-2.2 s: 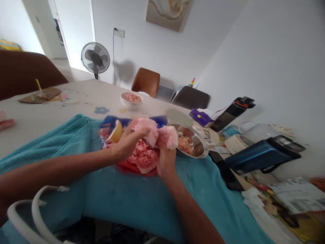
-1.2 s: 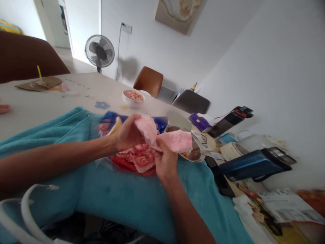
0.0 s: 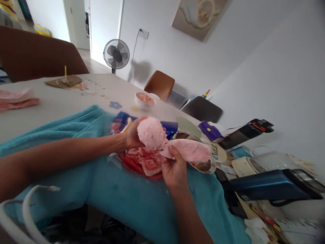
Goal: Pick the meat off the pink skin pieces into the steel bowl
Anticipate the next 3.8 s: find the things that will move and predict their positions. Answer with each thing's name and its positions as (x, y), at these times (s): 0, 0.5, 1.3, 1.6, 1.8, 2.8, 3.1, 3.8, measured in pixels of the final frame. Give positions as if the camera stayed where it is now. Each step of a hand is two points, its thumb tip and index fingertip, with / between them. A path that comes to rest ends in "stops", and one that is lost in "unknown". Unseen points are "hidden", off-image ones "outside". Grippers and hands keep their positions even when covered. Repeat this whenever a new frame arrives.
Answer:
rounded pink skin piece: (151, 133) (150, 134) (120, 113) (114, 109) (114, 110) (104, 101) (102, 100) (137, 121)
long pink skin piece: (188, 150) (193, 150) (180, 140) (170, 128) (163, 122) (165, 131) stops
yellow and pink rind wedge: (127, 123) (127, 123) (127, 123) (127, 123) (127, 123) (133, 112) (120, 119) hidden
left hand: (151, 117)/(161, 123) (148, 116)/(156, 122) (115, 99)/(124, 101) (106, 96)/(117, 97) (106, 97)/(118, 98) (92, 88)/(106, 88) (90, 89)/(104, 87) (133, 106)/(143, 109)
right hand: (168, 146)/(173, 144) (177, 144)/(182, 144) (170, 143)/(176, 147) (172, 129)/(174, 131) (171, 120)/(171, 120) (135, 117)/(135, 117) (128, 121)/(126, 122) (157, 135)/(154, 132)

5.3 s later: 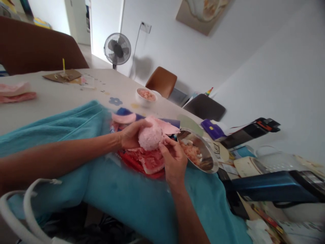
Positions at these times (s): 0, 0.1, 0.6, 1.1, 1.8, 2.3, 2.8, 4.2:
right hand: (162, 143)/(161, 140) (160, 143)/(161, 141) (159, 145)/(160, 148) (158, 146)/(161, 140) (157, 147)/(158, 150) (158, 146)/(157, 148) (159, 149)/(156, 154) (156, 148)/(158, 140)

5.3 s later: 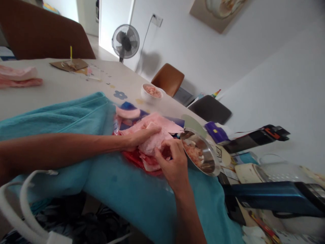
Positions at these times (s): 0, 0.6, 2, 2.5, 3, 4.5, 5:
right hand: (159, 147)/(160, 149) (159, 146)/(158, 142) (155, 151)/(154, 149) (160, 145)/(165, 145) (162, 145)/(159, 143) (162, 149)/(161, 152) (161, 144)/(157, 142)

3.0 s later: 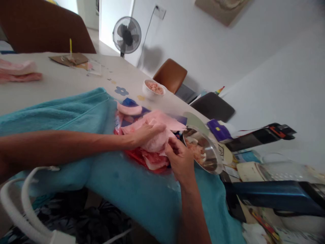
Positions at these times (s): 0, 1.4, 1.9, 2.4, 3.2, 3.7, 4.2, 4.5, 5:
rounded pink skin piece: (157, 138) (156, 137) (155, 135) (157, 135) (154, 125) (153, 128) (152, 129) stops
right hand: (165, 143)/(162, 140) (164, 147)/(164, 149) (164, 142)/(159, 139) (163, 146)/(164, 144) (167, 140)/(164, 142) (158, 144)/(157, 135) (156, 143)/(157, 144) (157, 143)/(157, 139) (158, 145)/(156, 149)

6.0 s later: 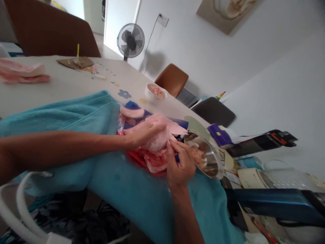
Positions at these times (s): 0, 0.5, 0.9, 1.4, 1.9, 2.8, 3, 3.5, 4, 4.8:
rounded pink skin piece: (158, 136) (159, 142) (158, 138) (158, 139) (159, 137) (161, 133) (162, 133) stops
left hand: (164, 124)/(166, 132) (165, 133)/(165, 141) (165, 124)/(168, 131) (166, 127)/(168, 136) (165, 120)/(170, 131) (167, 120)/(168, 134) (169, 124)/(162, 140) (171, 130)/(167, 138) (171, 128)/(166, 133) (172, 126)/(165, 130)
right hand: (170, 145)/(168, 141) (176, 145)/(173, 147) (177, 145)/(171, 141) (170, 145)/(168, 144) (178, 145)/(173, 147) (162, 146)/(170, 139) (159, 146)/(170, 138) (173, 143)/(173, 140) (175, 143)/(173, 143) (171, 148)/(168, 155)

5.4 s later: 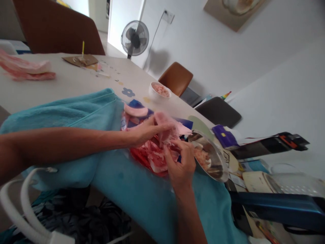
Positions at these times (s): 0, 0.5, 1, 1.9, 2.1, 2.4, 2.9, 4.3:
left hand: (176, 123)/(170, 128) (174, 120)/(168, 126) (171, 114)/(172, 126) (168, 125)/(173, 140) (171, 126)/(171, 134) (174, 128)/(178, 133) (175, 129)/(175, 133) (173, 129)/(170, 134)
right hand: (168, 146)/(169, 142) (168, 147)/(166, 140) (173, 146)/(170, 146) (167, 147)/(171, 146) (170, 148)/(174, 148) (181, 147)/(181, 146) (183, 143)/(182, 146) (178, 147)/(173, 150)

